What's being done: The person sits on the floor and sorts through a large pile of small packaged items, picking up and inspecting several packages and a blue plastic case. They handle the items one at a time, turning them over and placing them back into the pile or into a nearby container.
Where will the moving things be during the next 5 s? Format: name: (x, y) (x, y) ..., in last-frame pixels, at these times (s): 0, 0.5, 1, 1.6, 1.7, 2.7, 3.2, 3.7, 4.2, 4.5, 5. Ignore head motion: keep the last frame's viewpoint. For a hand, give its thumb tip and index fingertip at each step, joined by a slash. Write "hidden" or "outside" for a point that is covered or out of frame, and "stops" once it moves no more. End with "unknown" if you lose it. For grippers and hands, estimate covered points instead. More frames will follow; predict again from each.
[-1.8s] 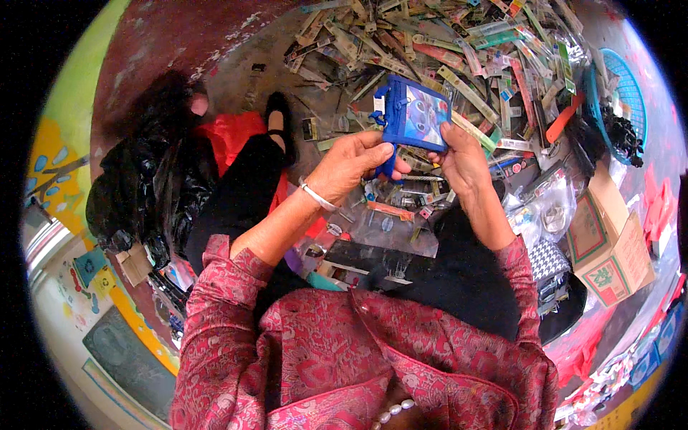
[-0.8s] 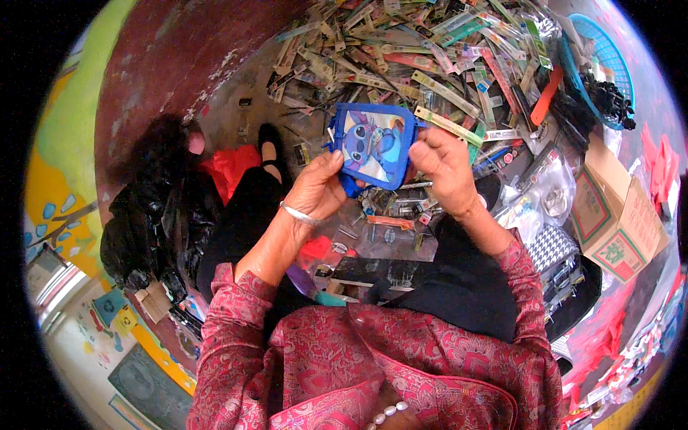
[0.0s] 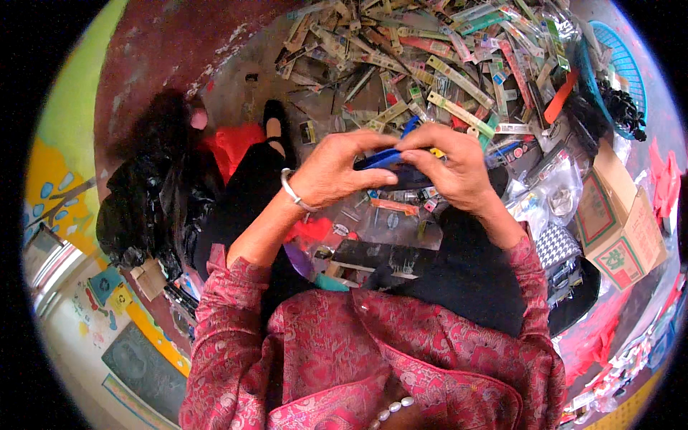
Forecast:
blue cartoon pouch with lanyard: (391, 167) (387, 152) (366, 135) (355, 122) (356, 122) (377, 143) (390, 158) (382, 143) (390, 127) (393, 125) (390, 141)
left hand: (392, 180)/(392, 142) (384, 165)/(387, 141) (366, 154)/(376, 133) (365, 153)/(375, 130) (365, 156)/(375, 133) (381, 182)/(391, 155) (394, 195)/(400, 107) (391, 187)/(378, 106) (383, 165)/(355, 117) (377, 166)/(360, 141) (363, 167)/(373, 154)
right hand: (410, 153)/(408, 144) (411, 155)/(407, 140) (397, 154)/(406, 137) (400, 159)/(408, 138) (400, 159)/(408, 135) (411, 126)/(400, 144) (402, 140)/(399, 161) (411, 125)/(402, 156) (425, 126)/(414, 145) (428, 129)/(427, 139) (426, 128)/(436, 130)

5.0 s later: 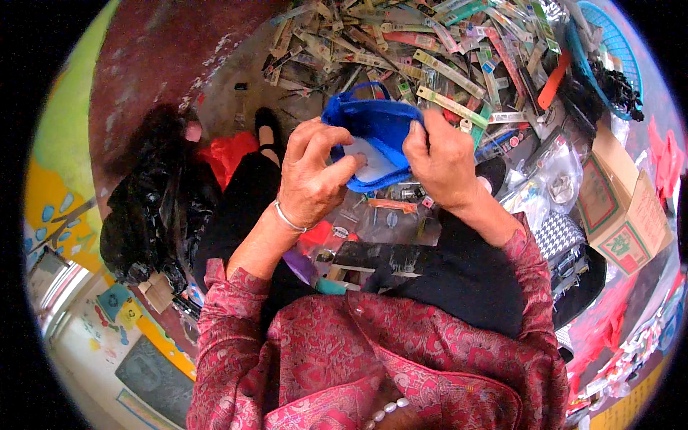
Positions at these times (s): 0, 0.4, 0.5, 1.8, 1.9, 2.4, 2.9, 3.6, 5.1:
blue cartoon pouch with lanyard: (375, 142) (374, 143) (374, 142) (365, 154) (365, 157) (339, 140) (395, 364) (298, 292) (291, 251)
left hand: (351, 170)/(359, 158) (348, 174)/(348, 166) (347, 171)/(347, 163) (344, 150)/(345, 126) (344, 149)/(348, 128) (259, 120)/(301, 91) (303, 371)/(308, 347) (292, 258)/(286, 228) (257, 268)/(293, 226)
right hand: (411, 126)/(422, 127) (412, 121)/(424, 126) (411, 122)/(423, 127) (429, 113)/(413, 84) (407, 121)/(388, 85) (432, 150)/(417, 133) (520, 367)/(533, 352) (217, 270)/(266, 244) (484, 23)/outside

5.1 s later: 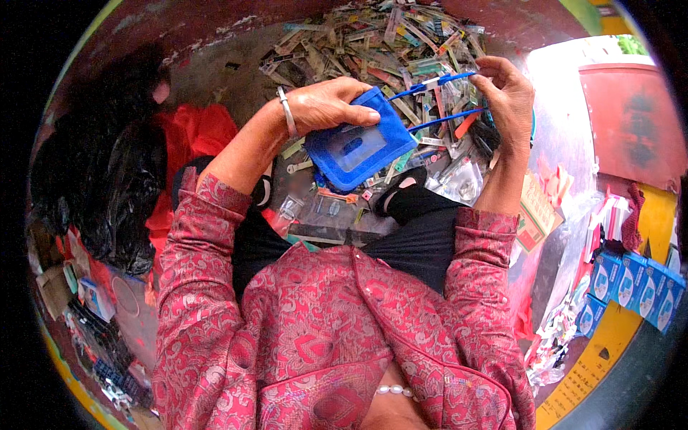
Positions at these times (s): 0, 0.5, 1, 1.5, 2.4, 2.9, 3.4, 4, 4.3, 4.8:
blue cartoon pouch with lanyard: (360, 142) (375, 111) (344, 143) (366, 112) (361, 105) (373, 78) (381, 67) (385, 93) (368, 86) (347, 63)
left hand: (384, 118)/(385, 118) (374, 84)/(382, 94) (368, 125)/(371, 123) (367, 75)/(378, 88) (336, 34)/(378, 62) (337, 32)/(386, 56) (348, 47)/(395, 58) (375, 91)/(393, 73) (353, 57)/(371, 57) (322, 36)/(343, 29)
right hand: (483, 74)/(481, 61) (474, 70)/(473, 74) (515, 83)/(499, 75) (443, 84)/(427, 64) (396, 114)/(386, 86) (411, 80)/(410, 69) (413, 85)/(417, 73) (420, 78)/(423, 79) (439, 69)/(430, 69) (519, 89)/(517, 77)

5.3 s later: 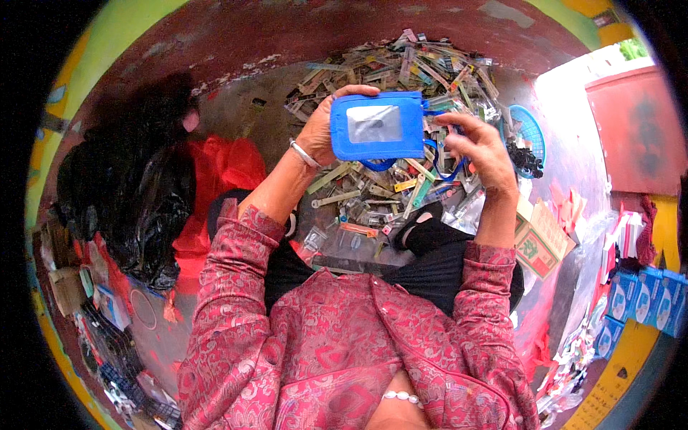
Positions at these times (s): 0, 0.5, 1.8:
blue cartoon pouch with lanyard: (376, 126) (382, 120) (367, 137)
left hand: (358, 101)/(374, 91) (366, 102)/(379, 89) (357, 121)/(368, 107)
right hand: (450, 141)/(443, 122) (441, 140)/(439, 158) (572, 157)/(566, 158)

